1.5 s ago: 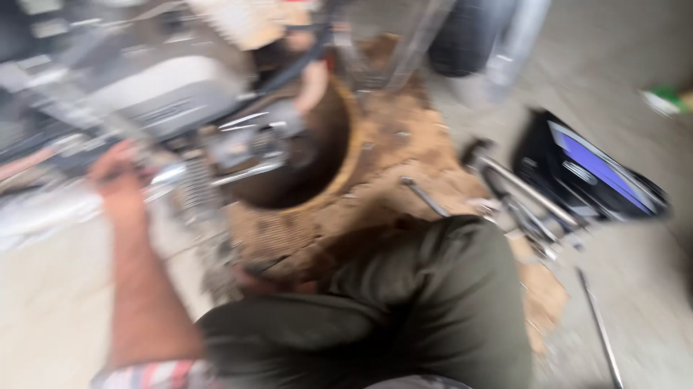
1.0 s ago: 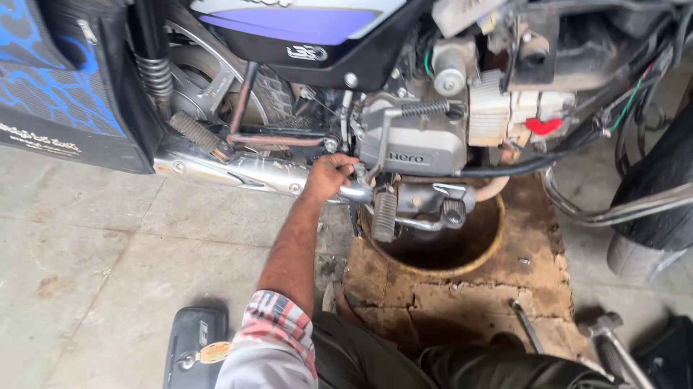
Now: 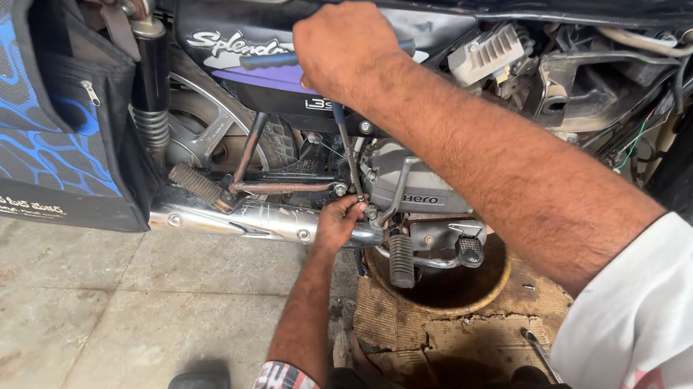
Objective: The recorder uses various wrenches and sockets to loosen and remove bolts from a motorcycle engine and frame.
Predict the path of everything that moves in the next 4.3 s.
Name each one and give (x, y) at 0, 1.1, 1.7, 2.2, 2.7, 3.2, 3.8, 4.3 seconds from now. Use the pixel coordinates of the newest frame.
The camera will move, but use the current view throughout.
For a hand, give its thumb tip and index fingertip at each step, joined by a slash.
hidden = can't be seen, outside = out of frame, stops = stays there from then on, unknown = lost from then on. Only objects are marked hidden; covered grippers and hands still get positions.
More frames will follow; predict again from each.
blue T-handle socket wrench: (337, 108) (323, 125) (312, 101) (344, 132) (336, 116) (332, 118) (362, 135) (338, 126)
left hand: (366, 208)/(367, 198) (320, 127)/(260, 46) (319, 182)/(268, 167) (366, 212)/(362, 205) (368, 208)/(362, 205) (365, 213)/(357, 212) (366, 211)/(362, 210) (366, 207)/(362, 205)
right hand: (309, 86)/(322, 61) (307, 97)/(295, 55) (277, 119)/(288, 82) (307, 82)/(328, 112) (299, 86)/(296, 80) (300, 93)/(305, 64) (328, 90)/(341, 118) (293, 119)/(291, 107)

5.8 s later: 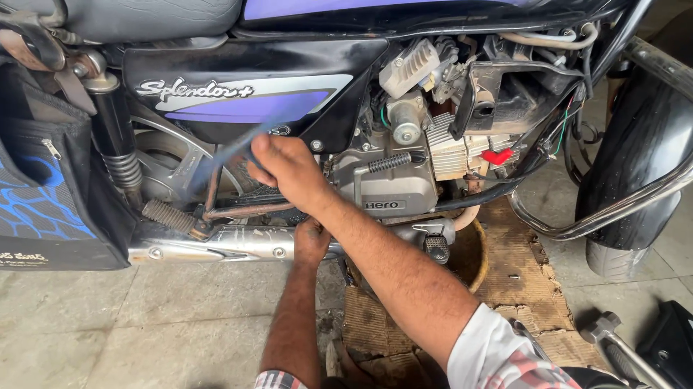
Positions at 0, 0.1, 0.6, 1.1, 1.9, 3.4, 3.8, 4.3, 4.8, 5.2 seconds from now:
blue T-handle socket wrench: (260, 157) (256, 158) (267, 148) (262, 146) (271, 133) (271, 134) (250, 135) (250, 140) (291, 130) (268, 50)
right hand: (256, 150)/(245, 152) (259, 132)/(252, 167) (273, 116)/(263, 155) (272, 107)/(246, 143) (277, 108)/(257, 118) (225, 149)/(229, 123) (243, 98)/(238, 125) (245, 142)/(225, 141) (251, 84)/(275, 115) outside/(204, 47)

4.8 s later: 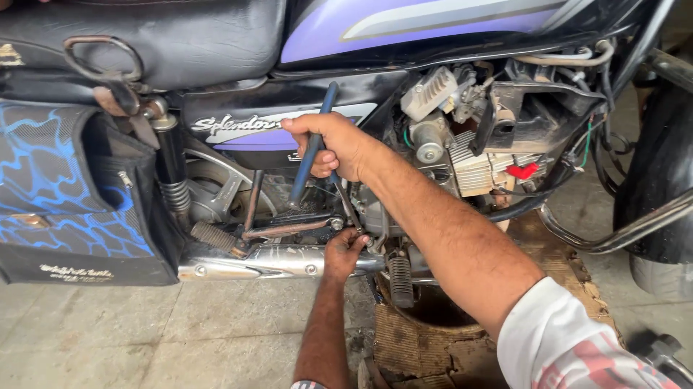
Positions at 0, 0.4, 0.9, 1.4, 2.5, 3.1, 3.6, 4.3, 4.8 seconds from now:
blue T-handle socket wrench: (323, 157) (292, 105) (514, 359) (536, 337) (582, 321) stops
left hand: (368, 238)/(363, 234) (362, 239)/(361, 235) (356, 243)/(354, 234) (353, 242)/(348, 235) (368, 234)/(356, 236) (365, 235)/(358, 229) (364, 235)/(356, 236) stops
right hand: (288, 118)/(308, 143) (285, 24)/(256, 97) (501, 368)/(514, 374) (546, 356)/(544, 356) (564, 330)/(565, 318) (523, 318)/(523, 311) (516, 320)/(514, 313) (514, 322)/(517, 318) (513, 325)/(516, 320)

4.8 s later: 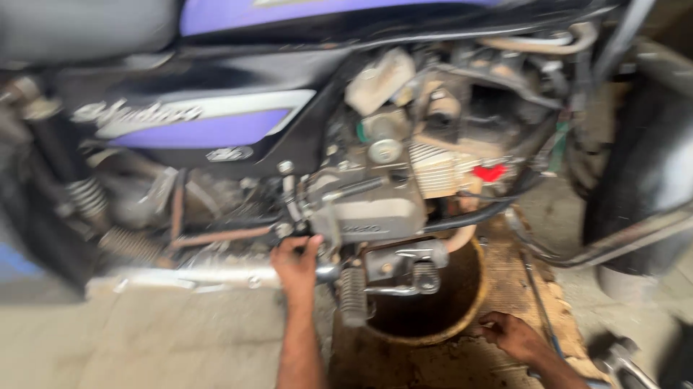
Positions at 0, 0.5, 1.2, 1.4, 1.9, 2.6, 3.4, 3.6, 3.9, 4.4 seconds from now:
metal kick-start lever with ribbed rubber grip: (321, 205) (321, 205) (321, 205) (321, 205) (321, 205) (261, 264) outside outside outside (440, 342)
left hand: (319, 241)/(309, 241) (316, 241)/(312, 238) (318, 239)/(306, 244) (317, 240)/(311, 238) (302, 239)/(295, 236) (295, 250)/(296, 259) outside outside outside/(420, 361) (440, 344)/(441, 337)
right hand: (478, 333)/(482, 326) (480, 330)/(485, 327) (478, 330)/(484, 327) (479, 330)/(483, 327) (478, 332)/(483, 330) (476, 336)/(479, 331) (469, 344)/(473, 334) (451, 363)/(448, 350) outside/(442, 370) (446, 350)/(441, 337)

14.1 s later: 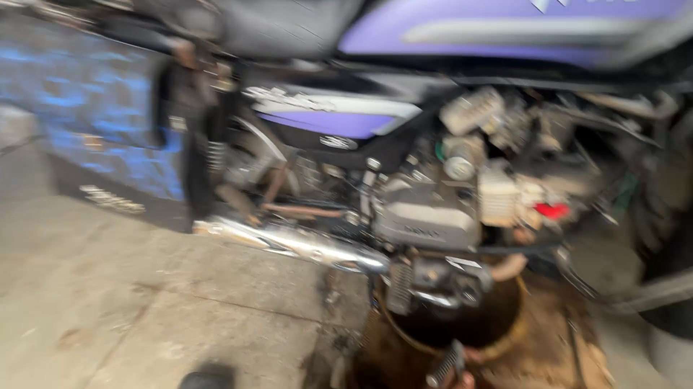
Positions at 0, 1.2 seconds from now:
left hand: (461, 359)/(440, 316) (471, 375)/(468, 364)
right hand: outside/(432, 382) (548, 281)/(556, 266)

